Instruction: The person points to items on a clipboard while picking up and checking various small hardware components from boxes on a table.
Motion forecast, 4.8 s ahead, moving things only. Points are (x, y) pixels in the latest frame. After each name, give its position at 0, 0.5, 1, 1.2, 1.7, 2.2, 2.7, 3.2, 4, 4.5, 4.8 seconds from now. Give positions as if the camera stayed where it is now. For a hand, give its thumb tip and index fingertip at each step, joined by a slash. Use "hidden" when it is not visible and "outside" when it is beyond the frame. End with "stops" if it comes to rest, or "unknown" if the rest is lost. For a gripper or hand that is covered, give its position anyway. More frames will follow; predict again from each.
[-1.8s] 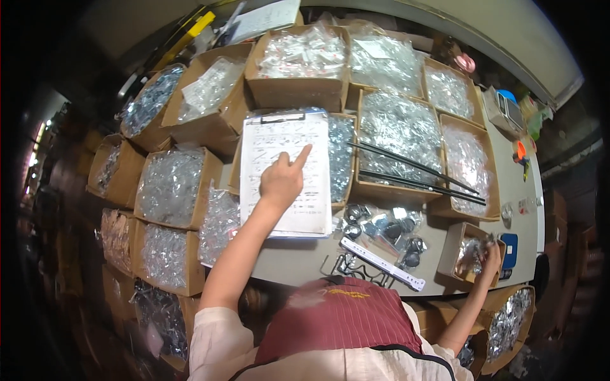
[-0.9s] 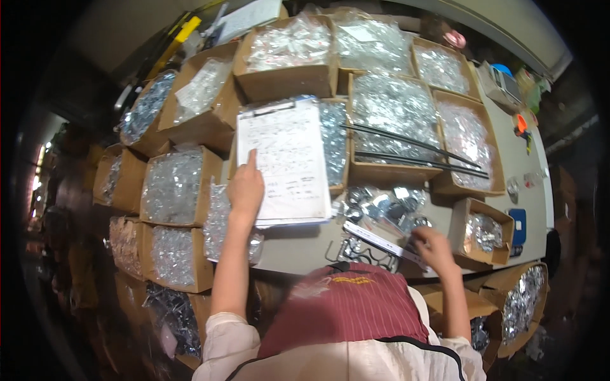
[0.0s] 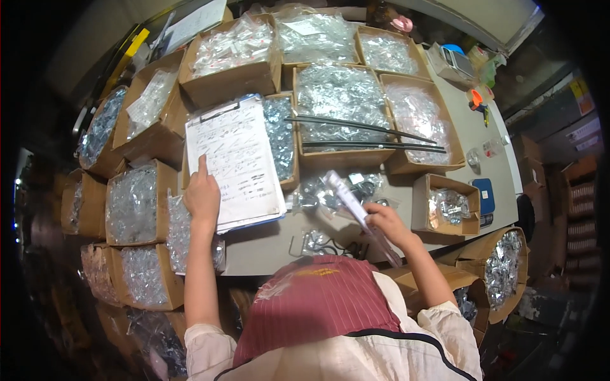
white drawer slide pack: (360, 215) (449, 202) (446, 201) (448, 201) stops
bag of black casters: (312, 193) (312, 193) (312, 193) (312, 193) (312, 193) (312, 193) (305, 201) (472, 189) hidden hidden hidden
bag of black casters: (377, 214) (377, 214) (377, 214) (377, 214) (377, 214) (377, 214) (377, 214) (377, 214) (377, 214) (413, 193) (482, 194)
left hand: (208, 177)/(203, 155) (215, 179)/(207, 157) (211, 187)/(202, 166) (215, 199)/(201, 180) (218, 194)/(206, 171) (211, 192)/(202, 171) (214, 192)/(205, 171) (211, 193)/(202, 171) (210, 192)/(200, 170) (212, 194)/(204, 172) (216, 192)/(215, 171)
right hand: (368, 221)/(357, 211) (452, 203)/(454, 191) (441, 202)/(451, 183) (429, 205)/(435, 185) (400, 216)/(395, 200) (353, 207)/(355, 184) (307, 208)/(308, 188) (465, 191)/(477, 183) (394, 192)/(394, 174) (414, 201)/(422, 177) (482, 195)/(495, 184)

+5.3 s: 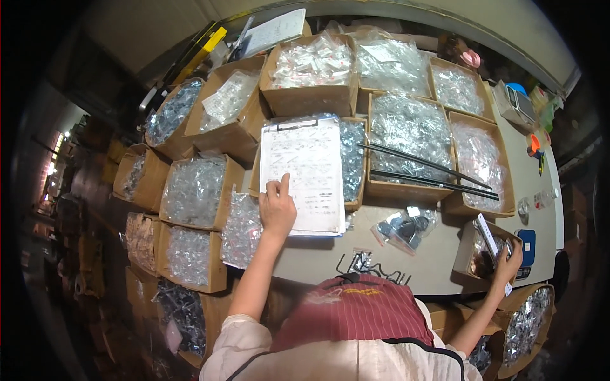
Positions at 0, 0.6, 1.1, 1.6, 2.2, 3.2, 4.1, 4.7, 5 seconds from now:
clear bag of dark plates: (411, 227) (409, 229) (446, 233) (499, 245) (501, 249) hidden hidden hidden hidden
tiny clear bag of hardware: (350, 222) (350, 222) (350, 222) (350, 222) (352, 221) (506, 242) hidden hidden hidden
small bag of bluish metal plates: (387, 228) (387, 228) (387, 228) (387, 228) (387, 228) (387, 228) (399, 233) (507, 249) (503, 247)
left hand: (285, 196)/(289, 176) (292, 193)/(297, 175) (295, 193)/(300, 175) (293, 194)/(299, 176) (297, 194)/(301, 175) (305, 192)/(309, 173) (314, 193)/(324, 174) (336, 198)/(333, 171) (323, 207)/(319, 178)
right hand: (507, 248)/(512, 246) (417, 241)/(415, 217) (466, 237)/(468, 228) (504, 256)/(503, 256) (363, 248)/(353, 221) (501, 249)/(507, 243) (400, 240)/(406, 226) (508, 248)/(510, 244) (497, 236)/(498, 236)

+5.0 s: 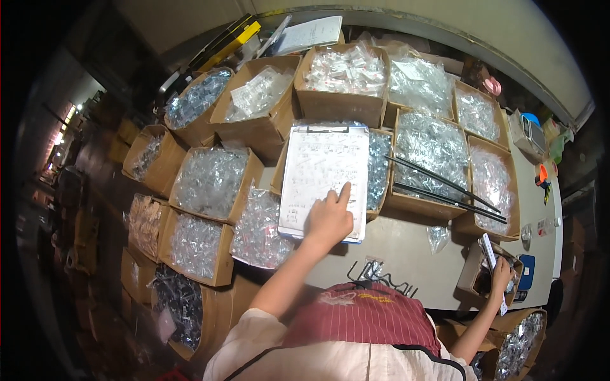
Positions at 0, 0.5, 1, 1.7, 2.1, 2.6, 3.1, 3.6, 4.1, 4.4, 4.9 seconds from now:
small zip bag of silver bolts: (373, 269) (373, 269) (373, 269) (373, 269) (373, 269) (373, 269) (439, 246) (515, 263) hidden hidden hidden
bunch of bent black wire hooks: (396, 285) (396, 285) (396, 285) (391, 279) (414, 262) (416, 254) stops
left hand: (344, 213)/(344, 185) (299, 215)/(293, 189) (298, 208)/(294, 184) (349, 195)/(304, 187) (347, 193)/(308, 194) (348, 193)/(303, 192) (347, 194)/(301, 191) (352, 196)/(307, 192) (353, 195)/(296, 188) (354, 195)/(297, 188) (347, 196)/(291, 189)
right hand: (500, 260)/(500, 259) (503, 261)/(508, 253) (402, 296)/(398, 275) (399, 291)/(399, 275) (423, 279)/(426, 271) (390, 267)/(391, 259) (456, 242)/(440, 236) (516, 259)/(518, 256) (493, 252)/(490, 258) (495, 252)/(492, 258) (491, 252)/(487, 262)

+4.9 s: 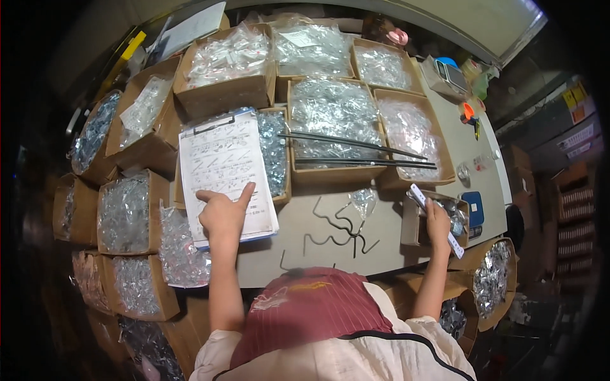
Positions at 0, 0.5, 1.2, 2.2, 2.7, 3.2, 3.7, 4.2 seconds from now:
bunch of bent black wire hooks: (345, 224) (345, 224) (345, 224) (341, 219) (348, 221) (345, 218) (320, 241) (331, 219)
left hand: (253, 187)/(197, 198) (253, 186)/(196, 195) (243, 214)/(213, 201) (237, 207)/(213, 198) stops
right hand: (429, 201)/(429, 211) (430, 200)/(430, 210) (434, 200)/(436, 197) (348, 233)/(352, 226) (343, 249)/(342, 244) (348, 227)/(355, 219) (339, 240)/(337, 236) (345, 227)/(344, 222)

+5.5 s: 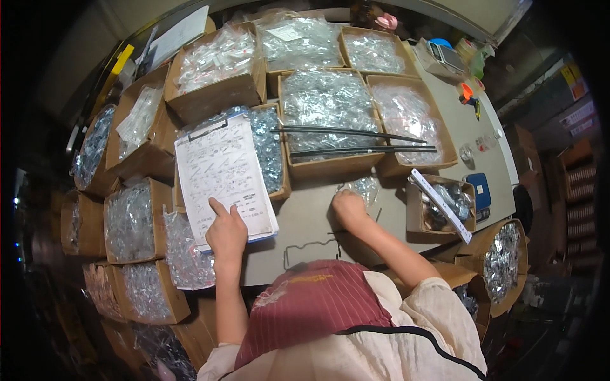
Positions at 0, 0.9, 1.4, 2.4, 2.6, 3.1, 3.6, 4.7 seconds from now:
bunch of bent black wire hooks: (351, 195) (447, 189) hidden hidden hidden hidden hidden hidden
long black rods: (357, 142) (357, 142) (352, 142) (447, 132) (440, 162) (428, 162) (432, 176) (425, 187)
left hand: (234, 209)/(210, 200) (232, 208)/(208, 199) (233, 211)/(207, 203) (241, 215)/(218, 199) (239, 214)/(225, 196) (240, 215)/(223, 197) stops
right hand: (338, 206)/(340, 202) (452, 193)/(451, 190) (398, 162)/(392, 136) (471, 172)/(470, 150) (463, 189)/(460, 172) (446, 190)/(448, 177) (437, 190)/(442, 168) (413, 197)/(409, 180)

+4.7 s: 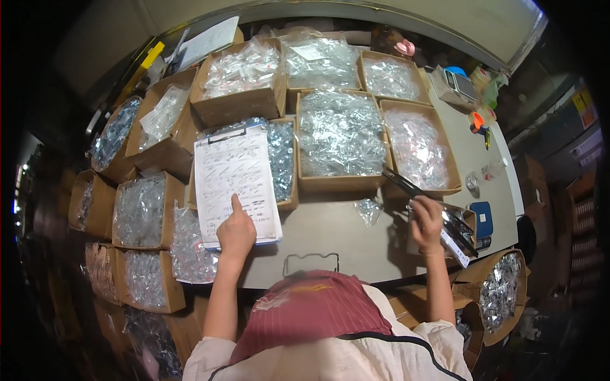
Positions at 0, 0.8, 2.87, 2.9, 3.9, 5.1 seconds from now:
pair of bent black wire brackets: (311, 256) (311, 256) (327, 243) (330, 241) (300, 267) (328, 254)
clear bag of small screws: (368, 211) (440, 203) hidden hidden hidden hidden
left hand: (245, 215)/(232, 196) (252, 221)/(243, 197) (229, 228)/(215, 212) (229, 228)/(215, 213) (234, 231)/(216, 215) (229, 227)/(214, 210)
right hand: (416, 219)/(414, 203) (459, 201)/(456, 200) (346, 246)/(347, 242) (351, 242)/(353, 238) (313, 274)/(312, 272) (343, 257)/(343, 250)

